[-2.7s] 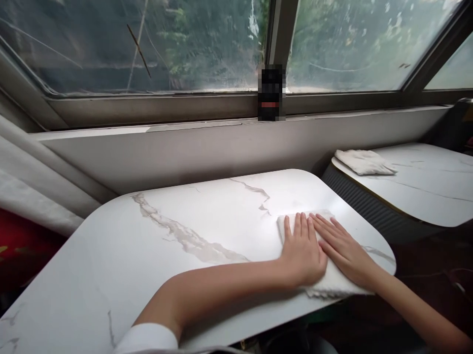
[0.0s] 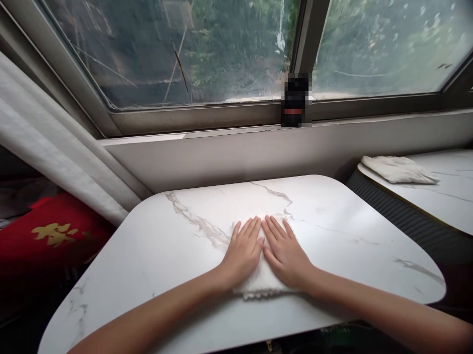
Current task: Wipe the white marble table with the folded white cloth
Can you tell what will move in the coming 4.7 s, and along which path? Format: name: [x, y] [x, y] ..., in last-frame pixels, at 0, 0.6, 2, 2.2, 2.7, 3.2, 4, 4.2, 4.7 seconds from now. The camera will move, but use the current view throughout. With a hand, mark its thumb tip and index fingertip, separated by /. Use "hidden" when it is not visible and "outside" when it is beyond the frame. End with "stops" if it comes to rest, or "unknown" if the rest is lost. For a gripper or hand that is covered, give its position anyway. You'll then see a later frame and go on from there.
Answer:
folded white cloth: [262, 258] [239, 207] [172, 235] [134, 288] [154, 223] [183, 222] [220, 212] [235, 200] [278, 262]
left hand: [261, 237]/[261, 219] [238, 194]/[240, 186] [174, 220]/[183, 206] [138, 265]/[151, 239] [155, 208]/[161, 201] [182, 209]/[186, 199] [218, 200]/[219, 191] [233, 189]/[231, 181] [274, 239]/[267, 219]
right hand: [263, 245]/[259, 221] [240, 200]/[242, 187] [170, 229]/[178, 209] [129, 280]/[143, 246] [150, 214]/[158, 199] [181, 213]/[184, 199] [220, 201]/[220, 189] [234, 190]/[232, 181] [276, 246]/[264, 222]

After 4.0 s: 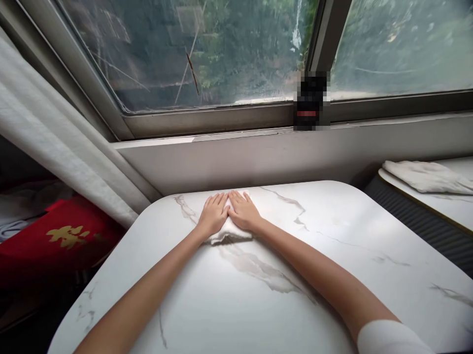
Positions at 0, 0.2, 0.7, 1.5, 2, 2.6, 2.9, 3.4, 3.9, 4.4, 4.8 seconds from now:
folded white cloth: [228, 218] [245, 205] [292, 279] [293, 203] [361, 273] [356, 214] [338, 195] [407, 264] [341, 248] [295, 199] [328, 286]
left hand: [227, 205]/[228, 195] [242, 194]/[240, 186] [287, 253]/[278, 229] [289, 192]/[286, 183] [361, 256]/[342, 229] [354, 203]/[343, 189] [334, 185]/[323, 175] [411, 250]/[390, 223] [344, 234]/[335, 215] [293, 190]/[288, 180] [329, 269]/[323, 239]
right hand: [228, 207]/[229, 193] [244, 196]/[242, 185] [290, 261]/[277, 233] [292, 193]/[286, 183] [360, 261]/[347, 232] [355, 202]/[344, 191] [336, 185]/[326, 176] [412, 256]/[400, 228] [346, 236]/[336, 213] [297, 192]/[291, 181] [329, 278]/[323, 243]

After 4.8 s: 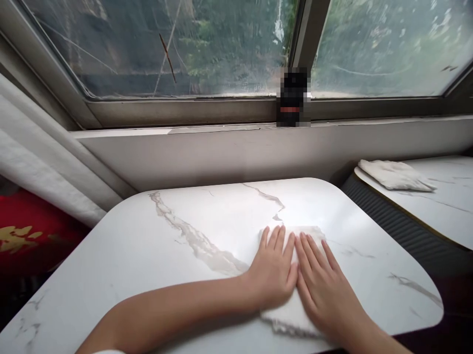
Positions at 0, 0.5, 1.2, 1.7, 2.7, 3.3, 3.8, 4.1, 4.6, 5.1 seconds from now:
folded white cloth: [297, 280] [250, 257] [230, 212] [188, 335] [164, 244] [74, 302] [147, 210] [135, 231] [127, 351] [195, 203]
left hand: [299, 264]/[297, 235] [249, 233]/[251, 215] [230, 198]/[230, 188] [191, 300]/[202, 265] [163, 229]/[172, 212] [75, 277]/[97, 253] [147, 195]/[154, 188] [133, 216]/[141, 204] [123, 320]/[132, 281] [191, 191]/[196, 183]
right hand: [299, 272]/[295, 238] [249, 245]/[247, 219] [229, 205]/[230, 190] [187, 340]/[188, 277] [160, 234]/[169, 212] [52, 304]/[83, 253] [139, 204]/[152, 188] [129, 225]/[139, 205] [114, 352]/[122, 288] [193, 196]/[197, 183]

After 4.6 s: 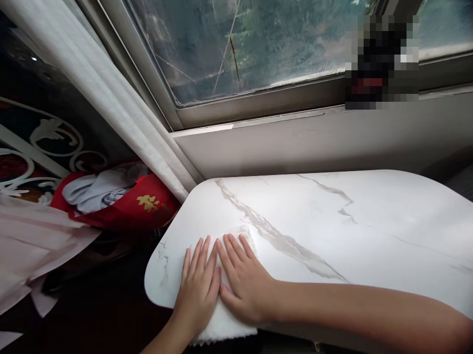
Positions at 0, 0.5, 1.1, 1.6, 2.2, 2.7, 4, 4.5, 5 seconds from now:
folded white cloth: [222, 289] [251, 190] [280, 244] [308, 236] [309, 196] [386, 300] [439, 251] outside [414, 200]
left hand: [214, 269]/[218, 242] [248, 179]/[251, 172] [274, 225]/[272, 208] [303, 214]/[301, 200] [307, 180]/[306, 173] [386, 268]/[364, 239] [436, 227]/[409, 204] outside/[454, 210] [408, 181]/[394, 171]
right hand: [216, 286]/[214, 245] [251, 183]/[252, 172] [279, 231]/[272, 209] [307, 219]/[301, 200] [309, 186]/[307, 175] [384, 289]/[372, 248] [436, 232]/[413, 207] outside/[452, 215] [411, 184]/[392, 172]

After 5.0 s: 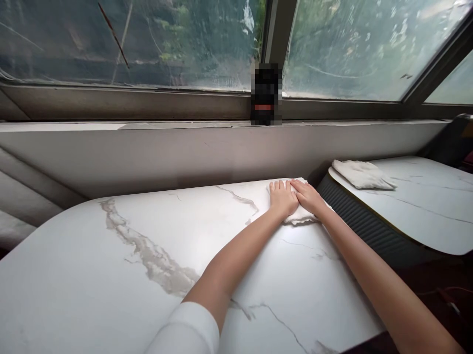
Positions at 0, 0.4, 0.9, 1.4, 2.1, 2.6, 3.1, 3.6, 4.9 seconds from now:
folded white cloth: [299, 204] [321, 248] [305, 281] [261, 203] [232, 348] [210, 216] [206, 230] outside outside
left hand: [294, 190]/[288, 181] [322, 231]/[315, 212] [302, 261]/[296, 234] [256, 189]/[256, 180] [236, 315]/[239, 270] [206, 197]/[210, 189] [202, 209]/[206, 198] [160, 329]/[174, 282] outside/[30, 296]
right hand: [296, 191]/[287, 181] [322, 234]/[314, 213] [303, 264]/[294, 234] [260, 191]/[256, 181] [235, 324]/[228, 286] [209, 206]/[209, 191] [204, 219]/[206, 200] outside/[163, 303] outside

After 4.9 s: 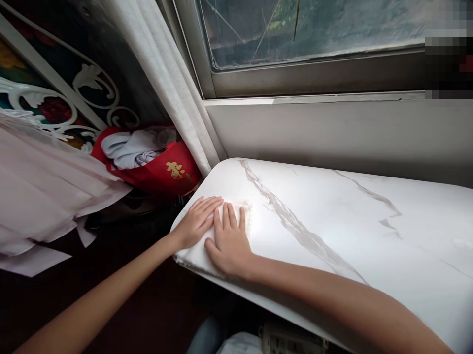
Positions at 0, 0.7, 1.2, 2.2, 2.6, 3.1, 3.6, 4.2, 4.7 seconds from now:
folded white cloth: [212, 237] [238, 178] [224, 257] [303, 217] [348, 310] [343, 191] [378, 243] [434, 257] [420, 207]
left hand: [215, 216]/[226, 203] [241, 168]/[246, 160] [224, 237]/[235, 217] [304, 199]/[305, 186] [346, 291]/[345, 254] [344, 178]/[344, 166] [382, 222]/[376, 202] [438, 238]/[441, 219] [432, 197]/[421, 180]
right hand: [206, 238]/[216, 210] [238, 175]/[243, 163] [216, 267]/[226, 229] [306, 208]/[305, 189] [350, 299]/[353, 258] [354, 180]/[345, 168] [387, 232]/[376, 208] [435, 243]/[429, 218] [426, 192]/[416, 181]

